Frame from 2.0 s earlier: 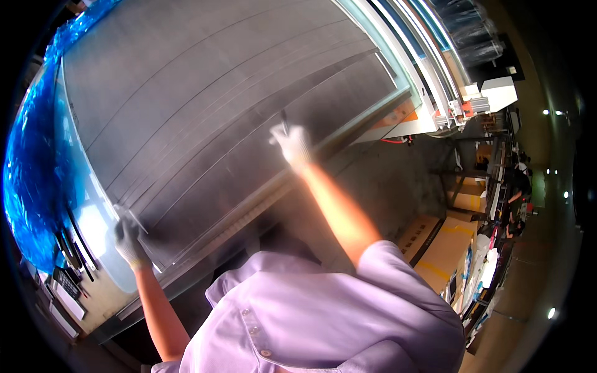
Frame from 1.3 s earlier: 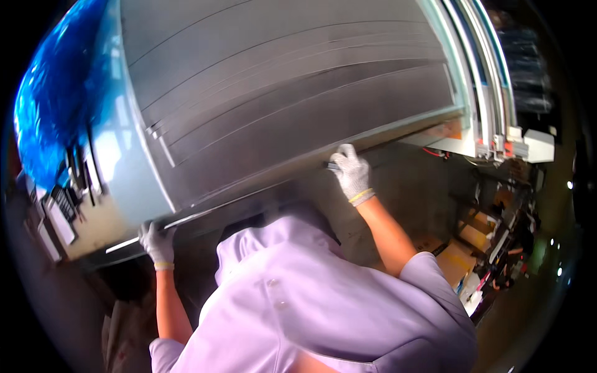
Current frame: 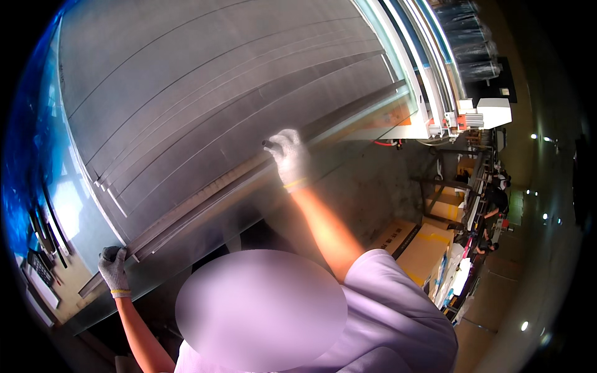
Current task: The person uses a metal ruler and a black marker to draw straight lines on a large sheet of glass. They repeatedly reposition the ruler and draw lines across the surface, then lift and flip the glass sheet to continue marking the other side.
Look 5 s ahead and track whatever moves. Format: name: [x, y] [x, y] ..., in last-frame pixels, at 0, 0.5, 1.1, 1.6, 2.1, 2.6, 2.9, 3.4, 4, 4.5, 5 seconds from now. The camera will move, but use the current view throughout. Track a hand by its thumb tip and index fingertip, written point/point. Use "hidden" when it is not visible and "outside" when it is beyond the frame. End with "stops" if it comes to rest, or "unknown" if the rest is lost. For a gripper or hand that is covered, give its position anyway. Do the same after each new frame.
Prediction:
long metal ruler: [219, 185] [219, 187] [222, 189] [219, 189] [201, 203] [170, 224] [171, 224] [175, 220] [228, 183] [228, 184] [223, 186]
black marker: [270, 145] [269, 154] [268, 155] [270, 153] [276, 151] [291, 149] [291, 149] [289, 152] [268, 158] [268, 159] [269, 154]
right hand: [269, 147]/[273, 140] [267, 156]/[272, 143] [273, 159]/[273, 147] [274, 155]/[277, 145] [278, 156]/[277, 143] [287, 149]/[284, 139] [286, 147]/[284, 140] [284, 151]/[282, 142] [271, 151]/[276, 146] [270, 152]/[275, 146] [275, 149]/[278, 142]

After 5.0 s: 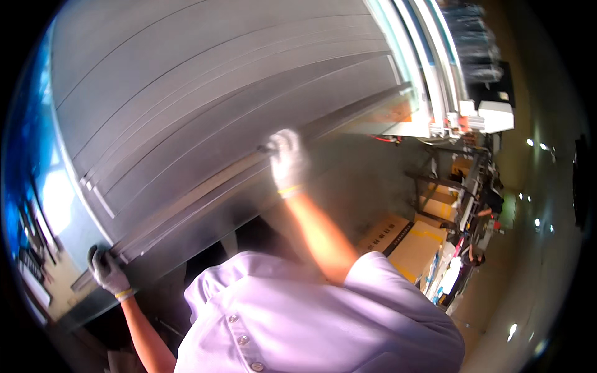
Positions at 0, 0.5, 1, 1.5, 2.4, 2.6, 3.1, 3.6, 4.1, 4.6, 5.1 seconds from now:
long metal ruler: [216, 182] [157, 222] [154, 223] [157, 223] [222, 177] [227, 175] [144, 231] [129, 243] [123, 248] [129, 243] [159, 218]
black marker: [267, 149] [286, 145] [286, 144] [285, 145] [266, 153] [269, 157] [179, 209] [132, 218] [120, 229] [133, 213] [205, 161]
left hand: [104, 254]/[100, 248] [109, 251]/[104, 247] [110, 251]/[104, 247] [108, 251]/[103, 248] [102, 252]/[98, 248] [101, 252]/[95, 245] [181, 233]/[176, 233] [161, 253]/[147, 248] [161, 252]/[146, 246] [158, 250]/[144, 245] [158, 248]/[150, 246]
right hand: [273, 143]/[276, 137] [282, 143]/[281, 134] [283, 143]/[282, 134] [281, 143]/[280, 135] [268, 146]/[273, 140] [266, 150]/[271, 147] [168, 227]/[167, 227] [122, 228]/[120, 225] [115, 238]/[114, 233] [128, 225]/[128, 221] [191, 171]/[194, 170]

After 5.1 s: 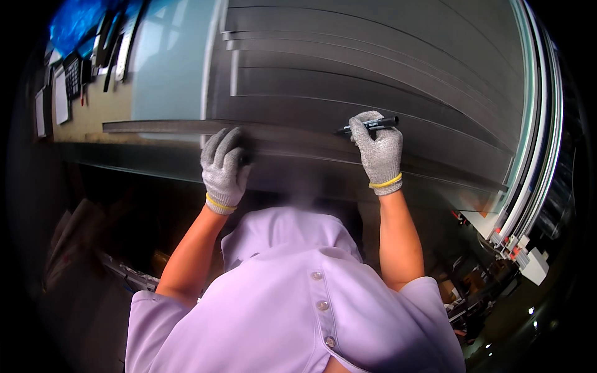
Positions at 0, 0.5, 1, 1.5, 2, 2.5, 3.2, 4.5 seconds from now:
long metal ruler: [289, 136] [414, 161] [428, 161] [414, 157] [416, 156] [425, 160] [408, 168] [363, 144]
black marker: [371, 125] [459, 154] [495, 170] [507, 179] [509, 179] [503, 186] [438, 197] [348, 128]
left hand: [251, 159]/[242, 151] [388, 180]/[386, 172] [391, 175]/[385, 163] [373, 170]/[370, 159] [374, 171]/[370, 160] [386, 175]/[395, 165] [401, 204]/[402, 190] [326, 133]/[324, 128]
right hand: [352, 121]/[353, 123] [451, 151]/[449, 152] [491, 167]/[488, 168] [505, 175]/[503, 175] [507, 174]/[504, 175] [502, 183]/[500, 179] [430, 200]/[425, 194] [425, 157]/[433, 154]

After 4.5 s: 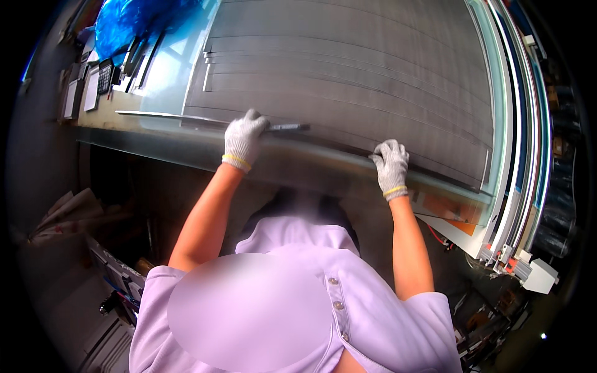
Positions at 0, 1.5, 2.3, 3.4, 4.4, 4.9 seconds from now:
long metal ruler: [298, 140] [263, 161] stops
black marker: [285, 128] [181, 101] [186, 101] [170, 115] [198, 151] [192, 101]
large gray sheet: [340, 123] [340, 123] [340, 123] [329, 122] [322, 127] [329, 114]
left hand: [268, 132]/[265, 127] [188, 113]/[184, 113] [190, 114]/[178, 109] [189, 115]/[173, 119] [179, 134]/[190, 134] [209, 90]/[217, 91]
right hand: [370, 157]/[377, 153] [370, 171]/[376, 171] [370, 170]/[376, 171] unknown

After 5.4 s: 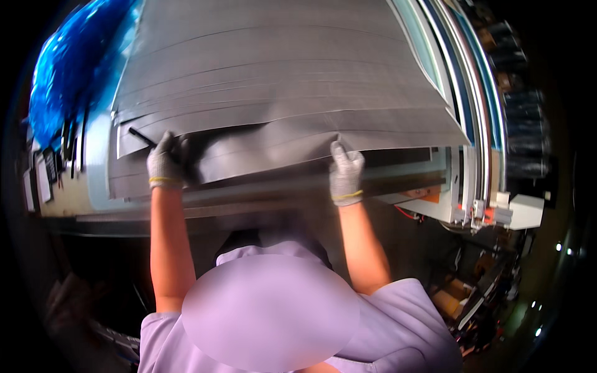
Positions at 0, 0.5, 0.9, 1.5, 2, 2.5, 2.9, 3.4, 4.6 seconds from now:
long metal ruler: [261, 211] [261, 211] [261, 211] [234, 212] [234, 183] [214, 155] [192, 140] [182, 142] [186, 141]
black marker: [143, 138] [137, 142] [159, 157] [234, 233] [224, 181] [197, 191] [148, 180] [162, 207] [154, 229]
large gray sheet: [275, 135] [273, 131] [265, 122] stops
left hand: [171, 133]/[174, 138] [156, 141]/[161, 140] [178, 163]/[179, 157] [215, 218]/[216, 199] [206, 180]/[211, 167] [182, 180]/[173, 167] [135, 192]/[126, 175] [140, 209]/[134, 190] [143, 227]/[138, 210]
right hand: [332, 147]/[337, 156] [333, 119]/[331, 121] [323, 150]/[323, 150] [344, 202]/[347, 193] [344, 161]/[345, 159] [340, 138]/[342, 138] [258, 136]/[250, 127] [194, 161]/[187, 148] [244, 137]/[244, 119]

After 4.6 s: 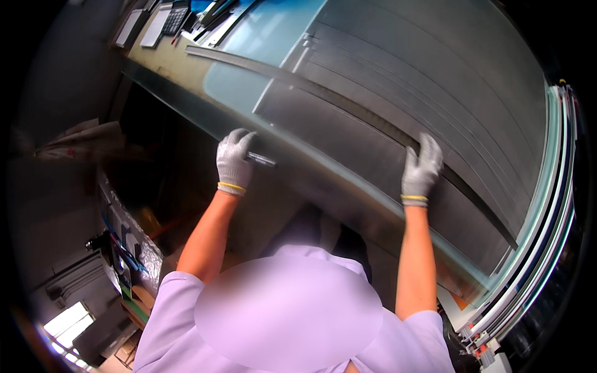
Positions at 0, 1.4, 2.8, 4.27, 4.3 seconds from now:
long metal ruler: [354, 108] [363, 168] [403, 202] [360, 169] [359, 169]
black marker: [261, 159] [345, 176] [303, 155] [344, 176] [344, 175]
left hand: [248, 148]/[258, 130] [337, 149]/[352, 141] [310, 133]/[320, 128] [335, 151]/[348, 141] [335, 151]/[348, 141]
right hand: [408, 150]/[421, 137] [450, 220]/[456, 219] [440, 218]/[448, 221] [448, 225]/[452, 223] [448, 225]/[452, 223]

